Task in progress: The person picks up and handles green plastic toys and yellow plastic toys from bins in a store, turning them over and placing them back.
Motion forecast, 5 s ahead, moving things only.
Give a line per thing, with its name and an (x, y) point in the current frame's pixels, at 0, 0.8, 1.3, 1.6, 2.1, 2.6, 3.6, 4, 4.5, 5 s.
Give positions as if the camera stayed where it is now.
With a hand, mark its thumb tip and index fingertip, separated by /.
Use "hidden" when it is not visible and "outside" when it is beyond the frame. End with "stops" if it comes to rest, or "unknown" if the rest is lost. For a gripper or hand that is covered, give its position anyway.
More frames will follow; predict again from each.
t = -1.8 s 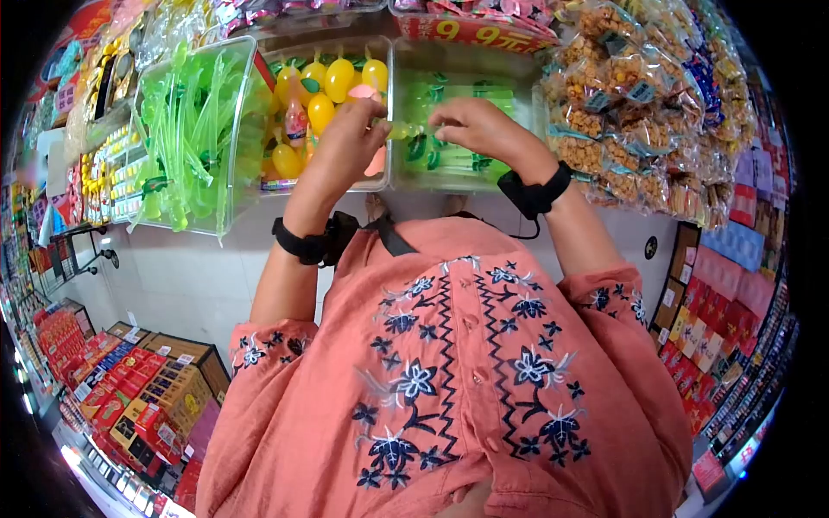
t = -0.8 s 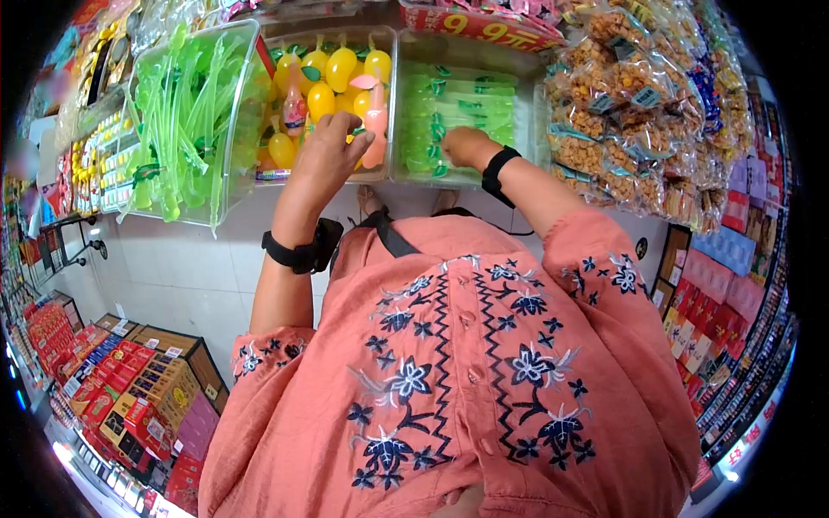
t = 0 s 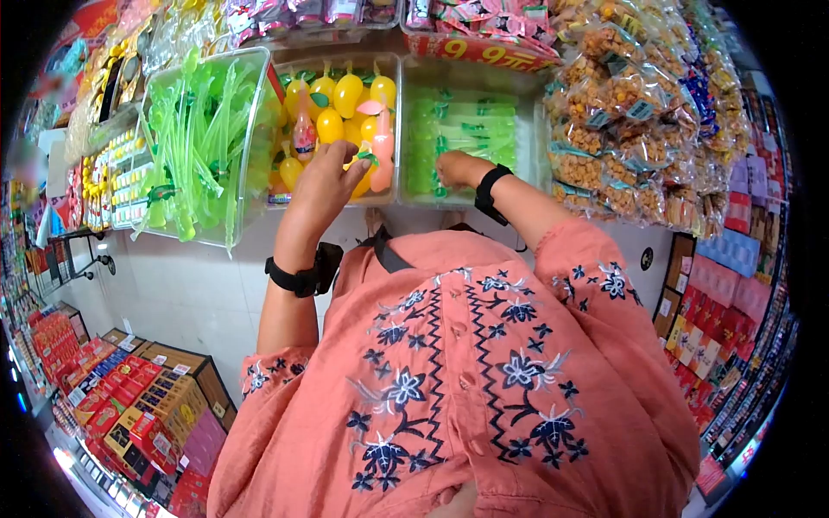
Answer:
green rose-shaped plastic stick: hidden hidden (169, 132) (176, 120) (169, 127) (264, 69) (461, 126) (469, 133) (480, 118) (476, 113)
left hand: (364, 163)/(351, 151) (178, 180)/(163, 175) (176, 161)/(172, 163) (183, 158)/(179, 165) (172, 168)/(165, 180) (267, 166)/(253, 167) (341, 142)/(333, 132) (344, 152)/(336, 146) (363, 151)/(355, 145) (359, 159)/(351, 153)
right hand: (448, 184)/(447, 181) (298, 141)/(304, 147) (270, 159)/(276, 166) (270, 157)/(277, 166) (269, 151)/(271, 157) (257, 100)/(256, 106) (474, 126)/(471, 125) (479, 136)/(474, 130) (479, 131)/(471, 126) (468, 123)/(463, 112)

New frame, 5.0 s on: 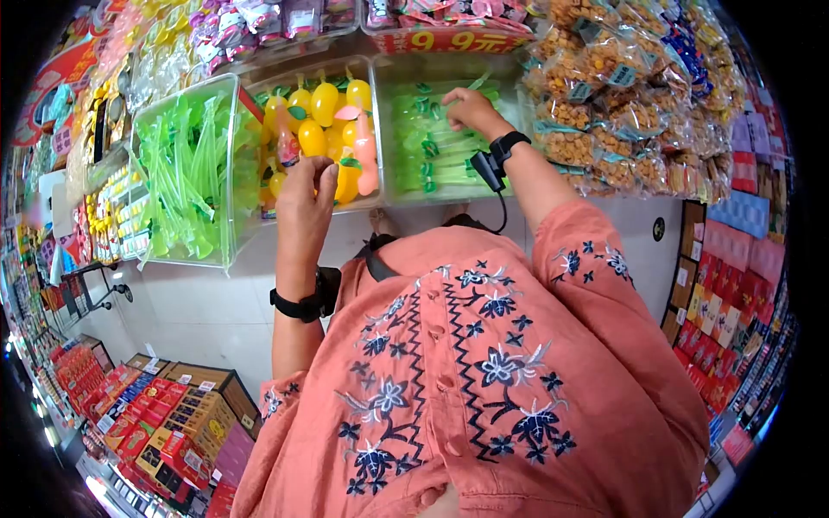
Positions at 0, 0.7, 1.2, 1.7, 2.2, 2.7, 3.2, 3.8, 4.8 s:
green rose-shaped plastic stick: (456, 102) (447, 121) (447, 117) (445, 118) (443, 114) hidden hidden hidden hidden
green rose-shaped plastic stick: hidden hidden hidden hidden hidden hidden (170, 173) (154, 197) (265, 157)
left hand: (333, 169)/(326, 164) (339, 169)/(332, 166) (339, 167)/(332, 164) (341, 168)/(334, 165) (335, 175)/(328, 174) (235, 184)/(228, 177) (183, 195)/(172, 200) (159, 227)/(171, 226) (218, 152)/(226, 127)
right hand: (449, 114)/(443, 103) (451, 118)/(452, 117) (454, 114)/(451, 115) (454, 114)/(449, 109) (451, 116)/(447, 110) (439, 110)/(438, 105) (320, 112)/(320, 109) (209, 184)/(213, 184) (267, 165)/(266, 169)

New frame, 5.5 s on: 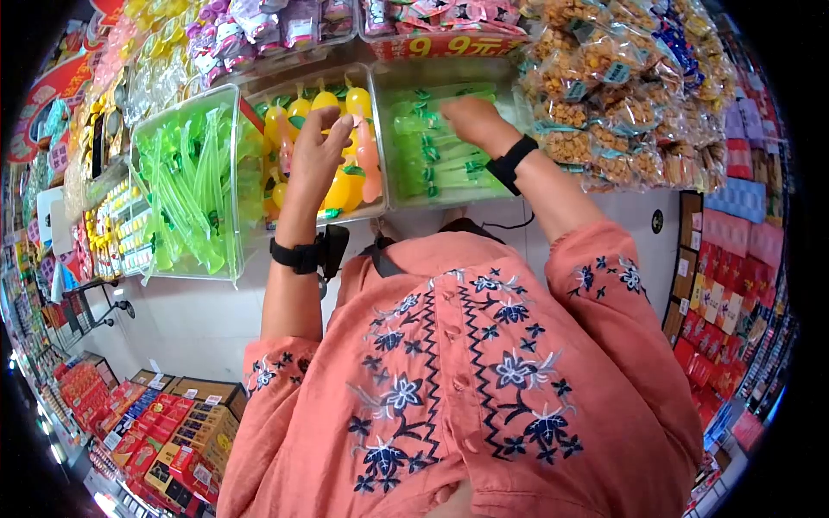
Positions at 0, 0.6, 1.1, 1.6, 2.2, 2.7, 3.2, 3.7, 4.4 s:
green rose-shaped plastic stick: hidden hidden hidden hidden hidden (140, 206) (98, 254) (234, 157) (488, 98)
left hand: (349, 115)/(339, 112) (344, 147)/(335, 141) (297, 170)/(293, 151) (184, 222)/(174, 213) (154, 238)/(141, 230) (158, 224)/(149, 214) (106, 254)/(105, 250) (202, 183)/(215, 162) (447, 112)/(452, 94)
right hand: (455, 119)/(454, 119) (449, 132)/(441, 127) (430, 52)/(429, 49) (308, 102)/(306, 100) (194, 220)/(191, 209) (201, 215)/(200, 208) (220, 209)/(219, 201) (288, 137)/(273, 128) (537, 88)/(515, 87)

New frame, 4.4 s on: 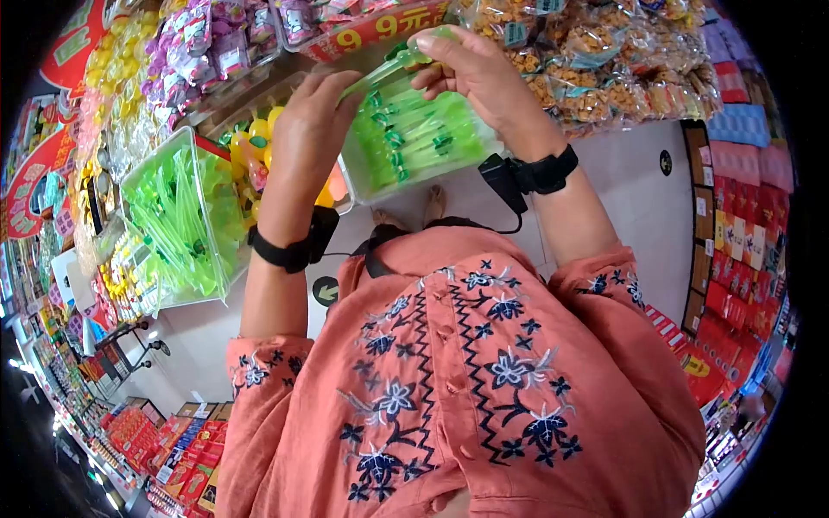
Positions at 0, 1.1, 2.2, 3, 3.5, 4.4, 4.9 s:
green rose-shaped plastic stick: (389, 69) (395, 123) hidden hidden hidden hidden hidden
green rose-shaped plastic stick: hidden hidden hidden (149, 241) (124, 248) (297, 91) (393, 106)
left hand: (355, 96)/(355, 77) (329, 167)/(321, 158) (212, 200)/(212, 185) (169, 255)/(165, 263) (143, 270)/(149, 264) (303, 132)/(286, 128) (290, 157)/(283, 154)
right hand: (429, 40)/(417, 48) (393, 120)/(392, 120) (311, 82)/(317, 84) (160, 231)/(165, 230) (150, 235)/(154, 234) (291, 94)/(293, 101) (403, 103)/(399, 104)

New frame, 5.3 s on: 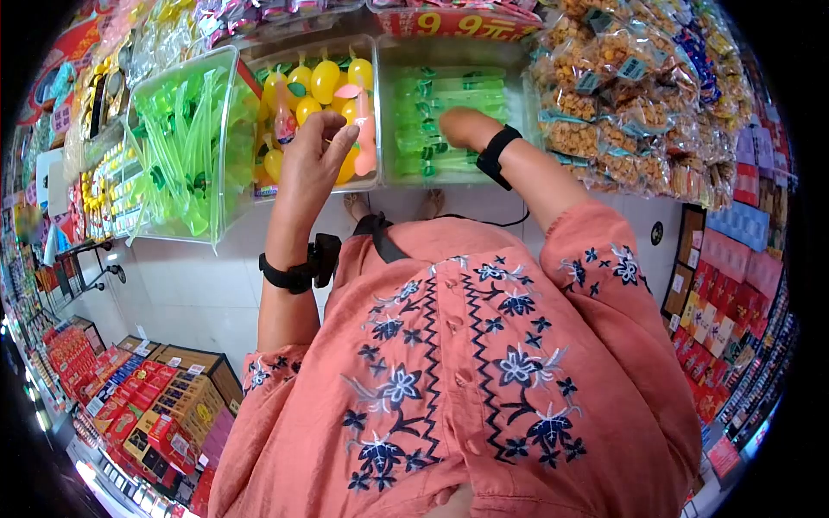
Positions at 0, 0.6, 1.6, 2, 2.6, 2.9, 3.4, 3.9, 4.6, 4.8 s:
green rose-shaped plastic stick: hidden hidden hidden hidden (138, 174) (88, 201) (289, 70) (454, 54) (465, 64) (451, 70)
left hand: (353, 129)/(342, 123) (342, 140)/(330, 134) (178, 183)/(169, 177) (180, 180)/(166, 175) (162, 171)/(161, 175) (75, 201)/(83, 190) (269, 77)/(293, 73) (392, 66)/(396, 47) (371, 133)/(359, 120) (350, 146)/(339, 133)
right hand: (459, 136)/(458, 136) (446, 142)/(443, 141) (355, 10)/(342, 17) (222, 126)/(224, 129) (190, 153)/(194, 155) (189, 170)/(187, 158) (346, 44)/(333, 55) (497, 40)/(479, 38) (456, 56)/(449, 49) (442, 62)/(439, 63)

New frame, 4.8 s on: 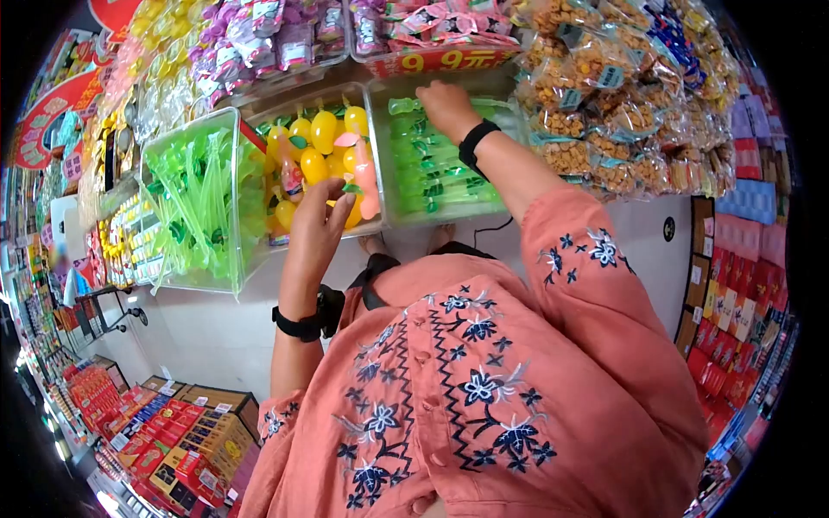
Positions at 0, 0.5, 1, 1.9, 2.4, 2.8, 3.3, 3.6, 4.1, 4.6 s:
green rose-shaped plastic stick: hidden hidden hidden hidden hidden (173, 210) (163, 215) (142, 211) (241, 133) (377, 88)
left hand: (351, 198)/(340, 186) (327, 205)/(319, 197) (329, 206)/(323, 199) (314, 208)/(308, 198) (181, 226)/(172, 222) (193, 225)/(176, 225) (173, 228)/(183, 241) (166, 253)/(178, 257) (287, 213)/(289, 207) (364, 185)/(356, 178)
right hand: (430, 100)/(428, 101) (423, 108)/(423, 110) (420, 107)/(418, 106) (420, 103)/(419, 101) (311, 123)/(309, 123) (249, 172)/(250, 173) (222, 198)/(226, 201) (199, 209)/(203, 205) (240, 164)/(251, 162) (382, 106)/(385, 105)

